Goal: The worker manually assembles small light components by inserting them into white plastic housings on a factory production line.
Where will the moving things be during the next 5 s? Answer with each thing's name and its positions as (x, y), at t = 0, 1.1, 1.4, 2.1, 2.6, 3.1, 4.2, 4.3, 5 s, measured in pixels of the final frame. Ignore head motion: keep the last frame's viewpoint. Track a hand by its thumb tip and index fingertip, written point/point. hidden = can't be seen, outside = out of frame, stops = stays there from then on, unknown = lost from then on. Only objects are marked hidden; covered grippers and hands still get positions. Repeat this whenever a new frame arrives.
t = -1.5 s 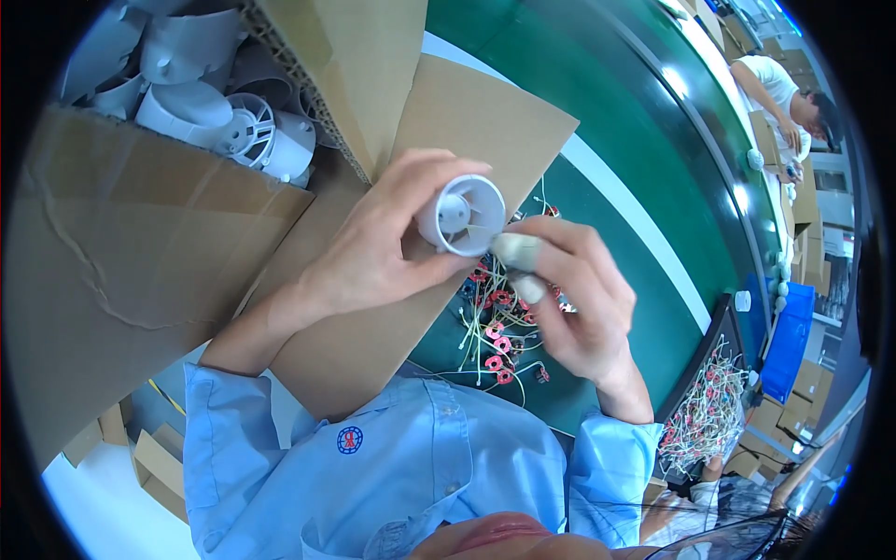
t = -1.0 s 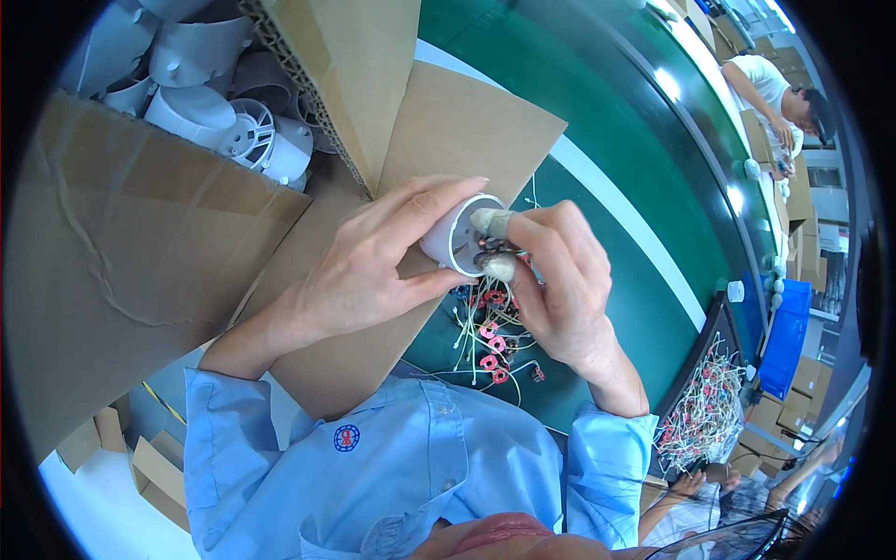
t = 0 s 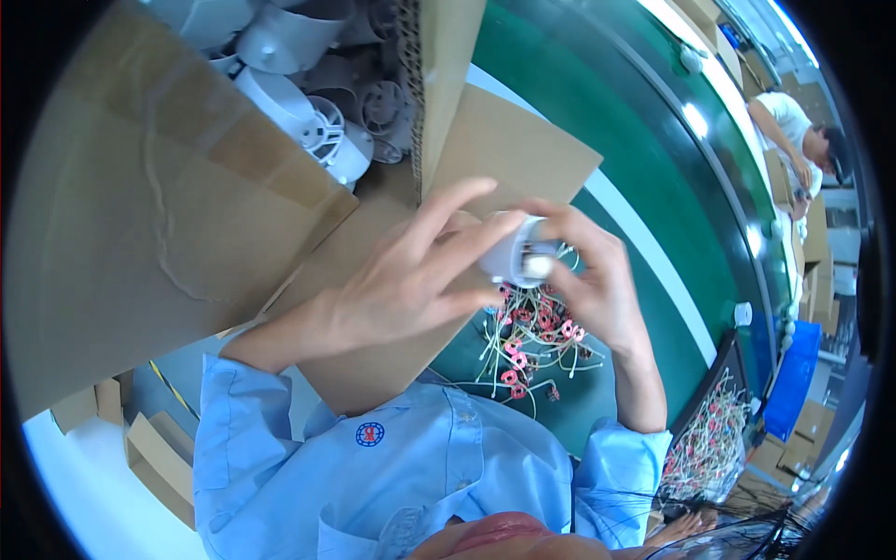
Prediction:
white plastic housing: (515, 249) (618, 157) (618, 157) (618, 157) (618, 157) (618, 157) (618, 157) (618, 157) hidden
small wired coil component: (533, 249) (618, 158) (618, 158) (618, 158) (618, 158) (618, 158) (618, 158) (618, 158) hidden
white plastic housing: hidden hidden hidden (386, 210) (411, 265) (402, 257) (467, 264) stops
small wired coil component: hidden hidden hidden (601, 253) (651, 266) (638, 259) (584, 211) (580, 208) (532, 202)
left hand: (495, 293)/(516, 228) (358, 166)/(372, 142) (356, 161)/(371, 139) (379, 251)/(414, 209) (391, 278)/(428, 231) (384, 287)/(425, 233) (466, 313)/(491, 230) (466, 315)/(494, 232) (474, 321)/(497, 240)
right hand: (542, 260)/(537, 237) (576, 300)/(576, 279) (594, 262)/(597, 244) (602, 259)/(602, 233) (656, 282)/(661, 242) (653, 274)/(636, 222) (580, 229)/(578, 188) (572, 231)/(573, 186) (525, 233)/(519, 177)

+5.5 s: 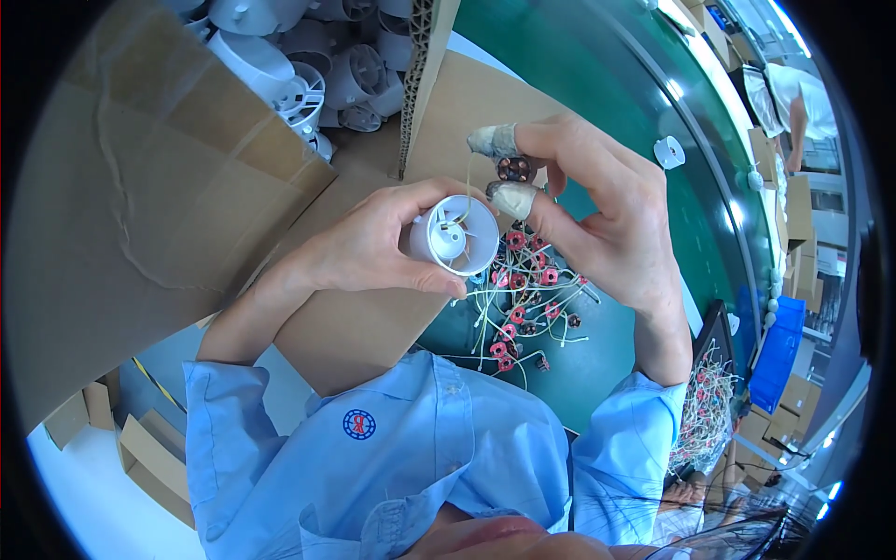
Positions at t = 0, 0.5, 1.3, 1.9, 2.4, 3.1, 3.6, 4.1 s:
white plastic housing: (454, 235) (452, 237) (459, 232) (447, 230) (439, 207) (609, 132) (547, 79) (547, 79)
small wired coil component: (515, 168) (508, 234) (464, 242) (453, 231) (448, 207) (614, 132) (546, 80) (546, 80)
right hand: (526, 185)/(503, 135) (501, 263)/(481, 226) (498, 257)/(489, 231) (500, 249)/(489, 226) (476, 226)/(470, 204) (638, 151)/(643, 140) (520, 228)/(519, 205) (512, 208)/(517, 195)

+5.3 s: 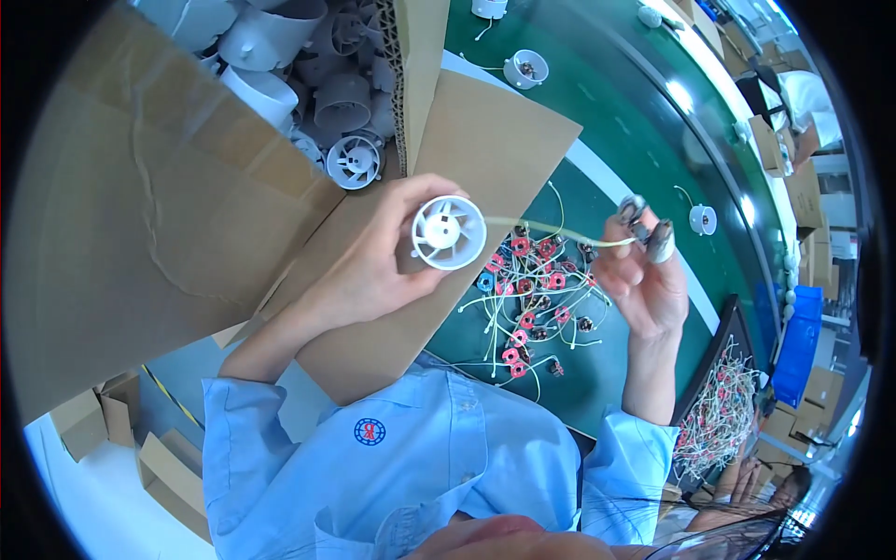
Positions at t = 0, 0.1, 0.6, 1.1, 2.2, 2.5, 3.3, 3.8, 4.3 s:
white plastic housing: (448, 231) (456, 225) (454, 221) (461, 225) (469, 225) (477, 232) (469, 224) (635, 164) (566, 111)
small wired coil component: (641, 231) (620, 240) (602, 230) (586, 232) (508, 231) (482, 245) (467, 228) (559, 167) (615, 131)
white plastic housing: (353, 161) (353, 161) (353, 161) (353, 161) (353, 161) (353, 161) (353, 161) (368, 157) (429, 232)
left hand: (454, 269)/(451, 188) (460, 261)/(461, 183) (466, 252)/(458, 172) (454, 263)/(469, 173) (484, 270)/(476, 184) (472, 265)/(492, 190) (471, 256)/(481, 187) (357, 192)/(365, 169) (423, 270)/(429, 229)
right hand: (675, 237)/(628, 212) (658, 244)/(608, 219) (645, 238)/(593, 215) (618, 239)/(579, 218) (521, 249)/(513, 212) (505, 262)/(493, 231) (486, 241)/(484, 216) (639, 177)/(642, 171) (593, 248)/(592, 235)

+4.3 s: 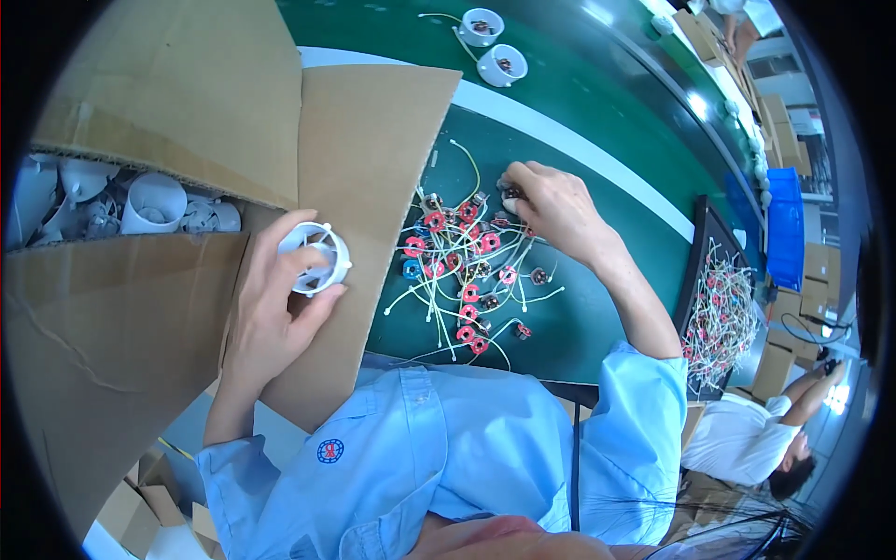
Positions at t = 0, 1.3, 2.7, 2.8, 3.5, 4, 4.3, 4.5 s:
white plastic housing: (314, 259) (338, 281) (362, 240) (367, 244) (361, 260) (348, 264) (352, 277) (341, 284)
black mesh waist bag: hidden hidden hidden hidden hidden (479, 482) (648, 546) (744, 483)
left hand: (332, 291)/(318, 252) (363, 300)/(348, 244) (398, 256)/(349, 210) (403, 258)/(356, 210) (390, 272)/(369, 220) (379, 276)/(353, 226) (378, 290)/(353, 236) (370, 294)/(343, 239)
right hand: (517, 197)/(513, 183) (463, 220)/(458, 212) (210, 346)/(203, 350) (210, 338)/(203, 340) (522, 327)/(520, 320) (536, 539)/(544, 494) outside outside/(771, 551)

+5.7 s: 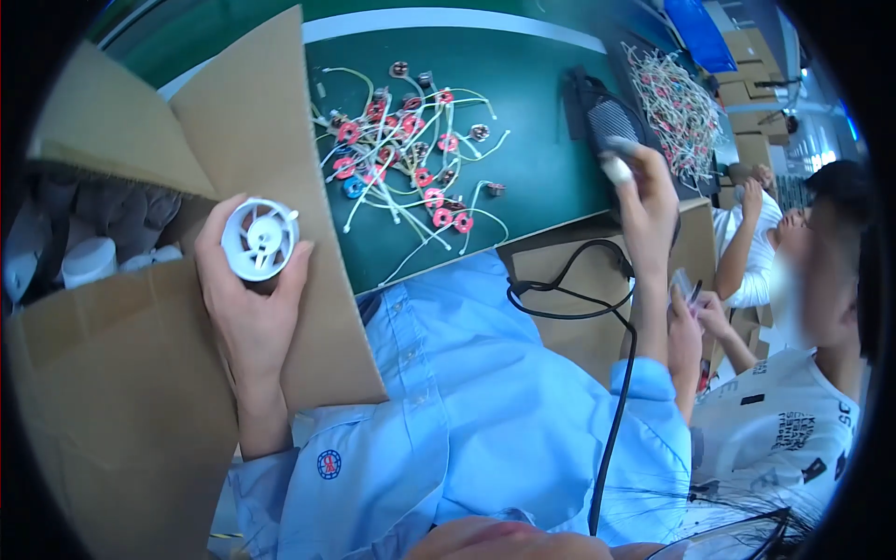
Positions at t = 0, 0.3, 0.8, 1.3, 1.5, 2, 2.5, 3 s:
white plastic housing: (260, 239) (256, 236) (256, 228) (285, 175) (281, 169) (292, 141) (236, 203) (409, 338)
small wired coil component: (479, 133) (479, 133) (484, 125) (468, 49) (451, 76) (319, 41) (348, 21) hidden
left hand: (294, 248)/(238, 203) (297, 240)/(240, 196) (300, 236)/(232, 189) (336, 198)/(274, 132) (330, 195)/(272, 127) (280, 164)/(276, 88) (246, 239)/(223, 165) (426, 392)/(417, 288)
right hand: (623, 165)/(636, 142) (490, 108)/(488, 103) (490, 132)/(487, 114) (469, 68)/(451, 48) (459, 82)/(437, 67) (348, 54)/(318, 12) (351, 33)/(335, 20) (625, 96)/(598, 64)

